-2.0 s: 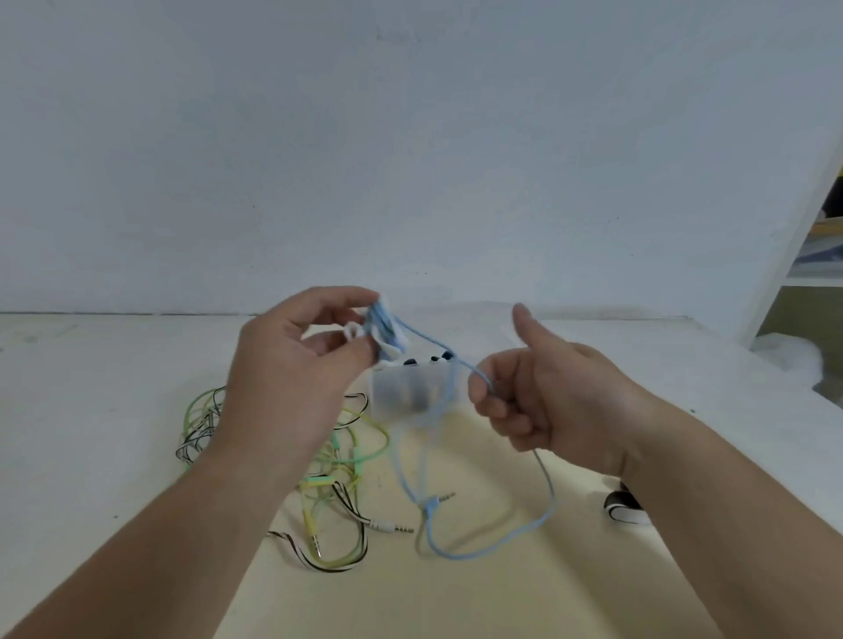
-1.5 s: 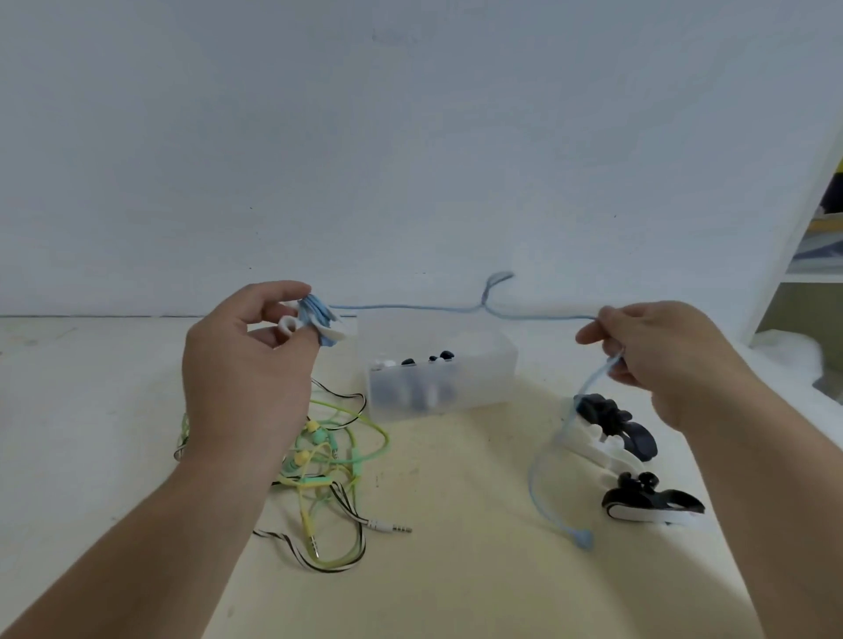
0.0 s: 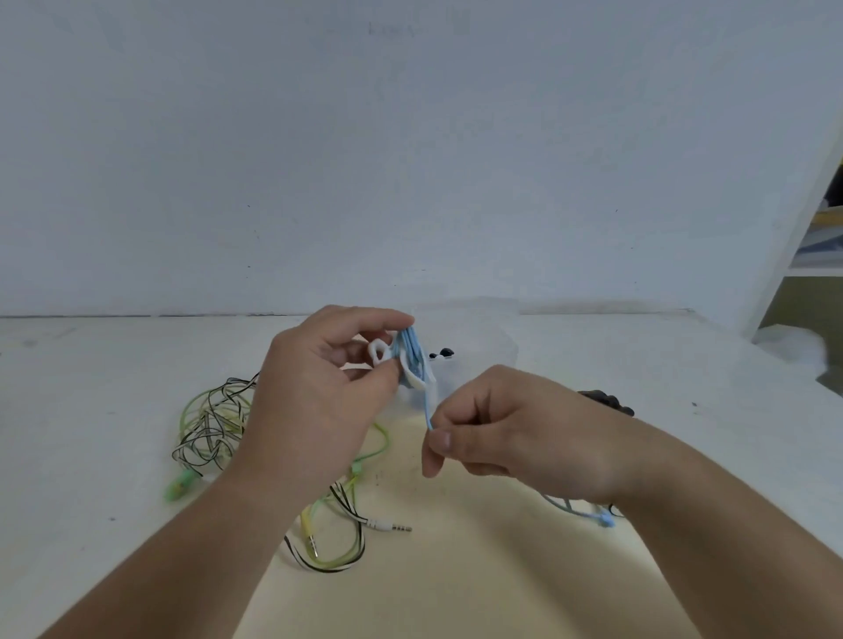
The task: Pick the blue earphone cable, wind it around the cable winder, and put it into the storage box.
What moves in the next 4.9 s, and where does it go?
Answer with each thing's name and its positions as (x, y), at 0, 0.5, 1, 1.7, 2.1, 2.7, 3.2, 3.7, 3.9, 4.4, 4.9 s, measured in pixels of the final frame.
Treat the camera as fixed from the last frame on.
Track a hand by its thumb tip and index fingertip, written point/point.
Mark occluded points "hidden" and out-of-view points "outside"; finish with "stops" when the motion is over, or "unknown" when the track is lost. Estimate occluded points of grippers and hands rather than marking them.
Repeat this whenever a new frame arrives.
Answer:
blue earphone cable: (414, 358) (428, 397) (432, 396) (459, 403) (433, 365) (441, 403) (462, 423) (451, 417) (451, 396) (444, 392) (429, 364)
white cable winder: (407, 362) (419, 398) (422, 397) (449, 408) (427, 369) (432, 410) (456, 432) (440, 424) (445, 406) (437, 400) (422, 366)
left hand: (397, 365)/(417, 325) (408, 398)/(456, 368) (436, 409)/(468, 376) (440, 414)/(479, 373) (420, 376)/(440, 335) (420, 409)/(466, 396) (431, 422)/(490, 411) (425, 429)/(471, 397) (432, 430)/(461, 376) (422, 421)/(456, 374) (416, 381)/(428, 320)
right hand: (428, 429)/(431, 473) (447, 406)/(455, 450) (446, 417)/(452, 462) (482, 342)/(486, 373) (451, 387)/(456, 428) (448, 398)/(465, 430) (467, 347)/(491, 391) (549, 280)/(576, 352) (549, 290)/(548, 354) (467, 376)/(485, 395) (438, 406)/(434, 450)

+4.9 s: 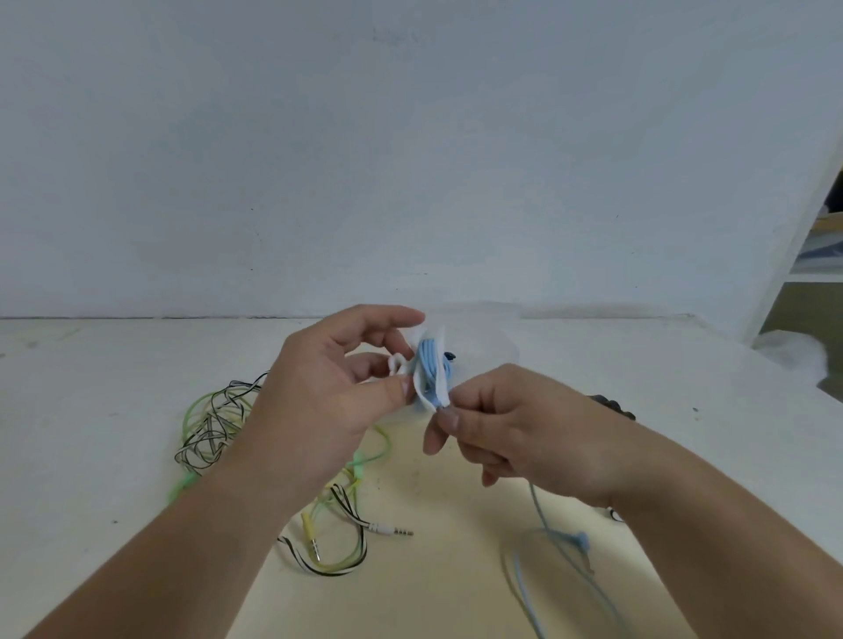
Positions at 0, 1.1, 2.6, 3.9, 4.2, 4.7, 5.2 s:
blue earphone cable: (432, 369) (461, 390) (414, 377) (418, 370) (426, 395) (428, 400) (430, 406)
white cable winder: (425, 370) (452, 397) (403, 378) (409, 375) (416, 396) (419, 400) (421, 406)
left hand: (419, 386)/(432, 325) (438, 409)/(468, 352) (396, 388)/(423, 342) (398, 378)/(420, 342) (402, 397)/(440, 366) (396, 409)/(437, 369) (407, 414)/(437, 379)
right hand: (440, 410)/(436, 455) (469, 383)/(474, 427) (470, 429)/(463, 478) (439, 420)/(430, 465) (443, 414)/(450, 466) (466, 388)/(476, 436) (469, 398)/(491, 439)

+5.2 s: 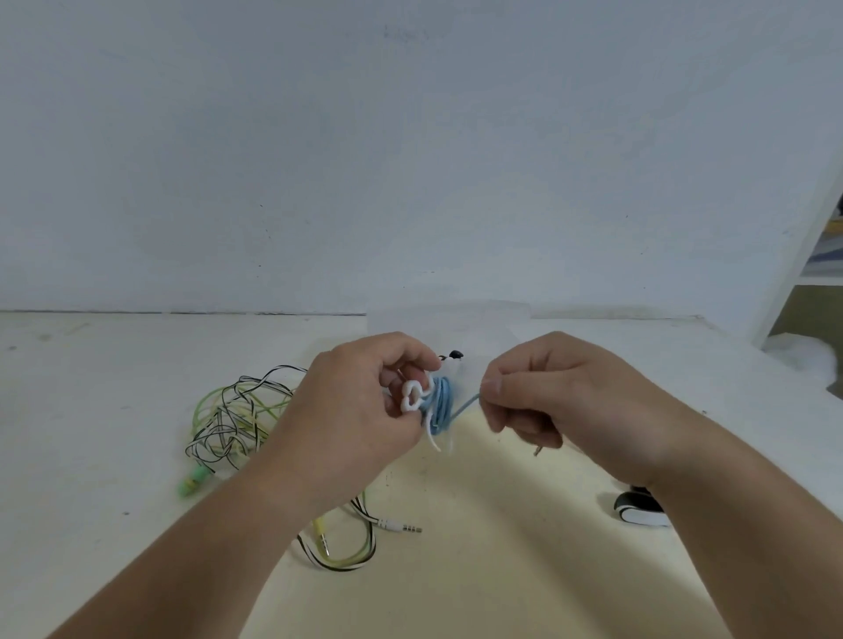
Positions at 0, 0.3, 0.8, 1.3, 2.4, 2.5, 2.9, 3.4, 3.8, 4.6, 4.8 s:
blue earphone cable: (440, 403) (461, 438) (469, 424) (480, 454) (467, 389) (465, 389) (454, 395) (443, 390) (437, 383) (423, 390) (427, 372)
white cable winder: (431, 403) (454, 439) (458, 424) (495, 440) (461, 381) (460, 381) (457, 385) (446, 381) (441, 385) (428, 393) (424, 379)
left hand: (416, 412)/(448, 376) (443, 432)/(478, 377) (436, 424)/(472, 386) (446, 429)/(503, 400) (469, 415)/(473, 352) (470, 414)/(464, 359) (466, 405)/(466, 385) (454, 394)/(454, 380) (449, 400)/(467, 381) (442, 388)/(432, 380) (446, 381)/(433, 354)
right hand: (480, 396)/(502, 438) (461, 395)/(480, 435) (489, 347)/(522, 391) (463, 390)/(459, 426) (480, 333)/(523, 393) (479, 332)/(517, 393) (477, 344)/(487, 396) (475, 351)/(474, 394) (469, 353)/(473, 395) (451, 367)/(445, 395) (462, 363)/(426, 375)

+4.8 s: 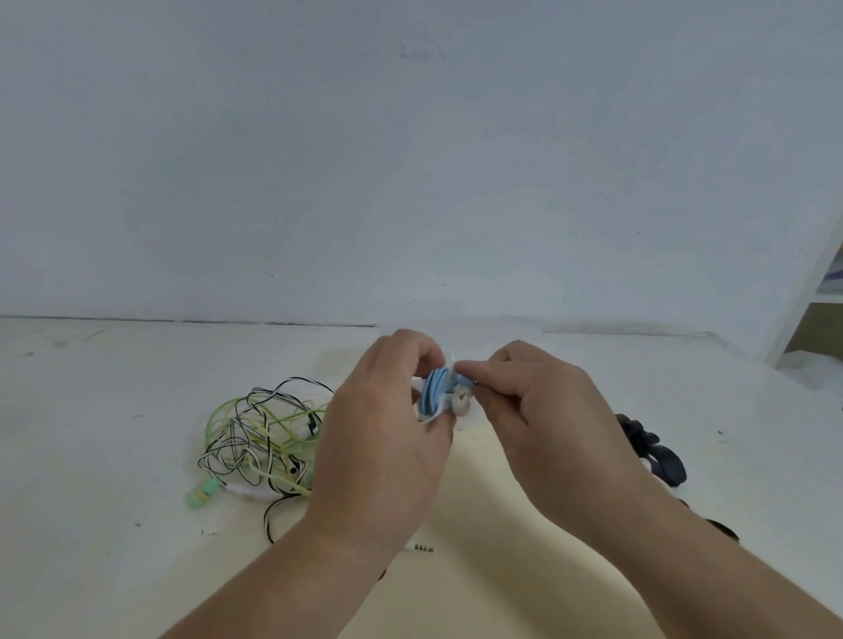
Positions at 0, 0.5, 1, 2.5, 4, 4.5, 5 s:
blue earphone cable: (441, 389) (440, 403) (448, 372) (468, 367) (492, 408) (488, 326) hidden
white cable winder: (439, 397) (440, 411) (444, 364) (459, 362) (498, 403) (485, 321) hidden
left hand: (459, 398)/(448, 371) (465, 406)/(476, 386) (465, 388)/(468, 365) (471, 384)/(468, 362) (478, 395)/(454, 376) (420, 418)/(423, 353) (425, 425)/(423, 350)
right hand: (476, 380)/(440, 392) (461, 402)/(453, 413) (467, 382)/(473, 375) (468, 404)/(484, 385) (490, 392)/(480, 408) (486, 308)/(492, 336) (490, 344)/(481, 340)

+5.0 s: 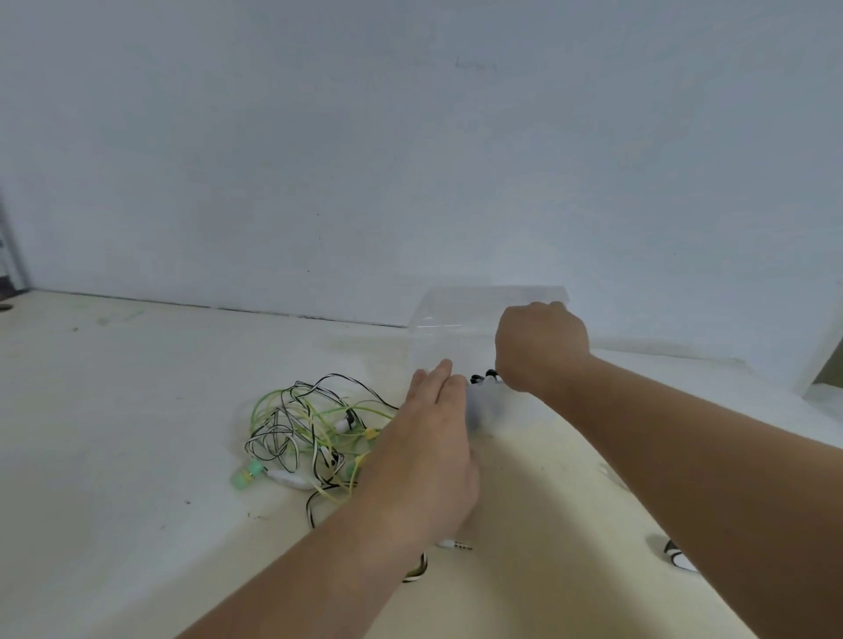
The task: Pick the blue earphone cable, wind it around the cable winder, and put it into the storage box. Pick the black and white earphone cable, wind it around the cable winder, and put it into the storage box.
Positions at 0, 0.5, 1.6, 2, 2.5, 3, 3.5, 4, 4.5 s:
black and white earphone cable: (312, 441) (312, 441) (416, 513) (462, 375) (485, 419) (483, 454) (488, 427) (506, 436) (504, 454)
tangled green and yellow earphone cables: (320, 439) (320, 439) (414, 491) (409, 478) (419, 484) (428, 486) (479, 473) (493, 488) (487, 499)
left hand: (465, 429)/(465, 356) (475, 433)/(465, 356) (473, 377)/(489, 384) (424, 386)/(418, 406) (456, 393)/(444, 423) (479, 431)/(480, 413) (468, 399)/(451, 379) (487, 361)/(458, 385) (479, 391)/(477, 385)
right hand: (526, 354)/(520, 350) (523, 359)/(523, 376) (465, 424)/(452, 390) (602, 332)/(614, 361) (550, 366)/(569, 413) (501, 399)/(504, 424) (616, 334)/(636, 356) (601, 319)/(602, 349) (531, 385)/(568, 383)

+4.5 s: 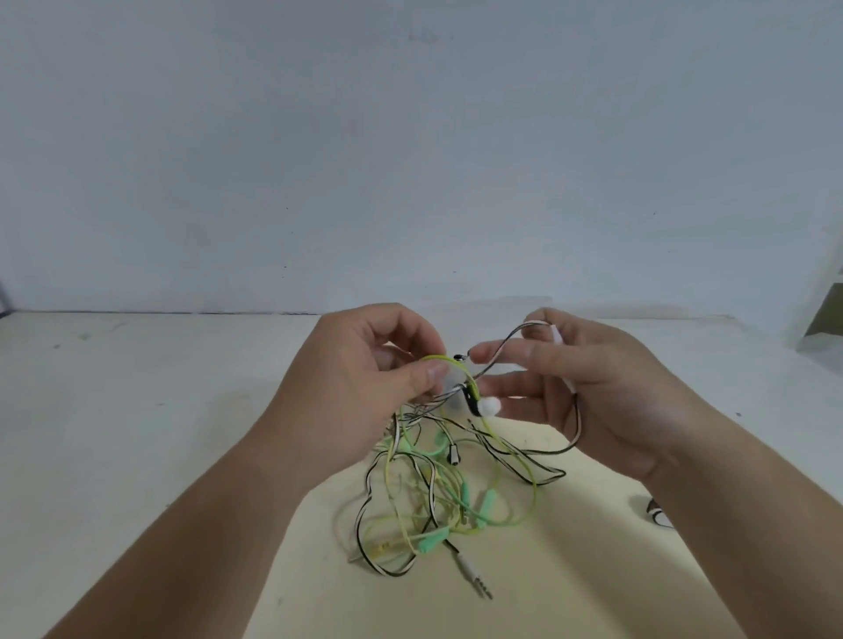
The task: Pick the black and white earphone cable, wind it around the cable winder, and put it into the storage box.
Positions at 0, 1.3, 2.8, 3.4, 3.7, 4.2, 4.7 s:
black and white earphone cable: (458, 428) (471, 441) (459, 435) (449, 422) (439, 414) (440, 403) (487, 373)
tangled green and yellow earphone cables: (441, 474) (454, 474) (457, 482) (446, 481) (426, 469) (401, 445) (416, 477)
left hand: (444, 368)/(440, 362) (442, 378)/(453, 370) (440, 325)/(453, 381) (434, 394)/(436, 366) (386, 381)/(370, 363) (298, 379)/(341, 377) (466, 387)/(476, 354)
right hand: (493, 358)/(532, 352) (492, 391)/(557, 357) (542, 292)/(525, 331) (608, 269)/(607, 311) (646, 259)/(643, 300) (673, 243)/(675, 292) (579, 274)/(615, 330)

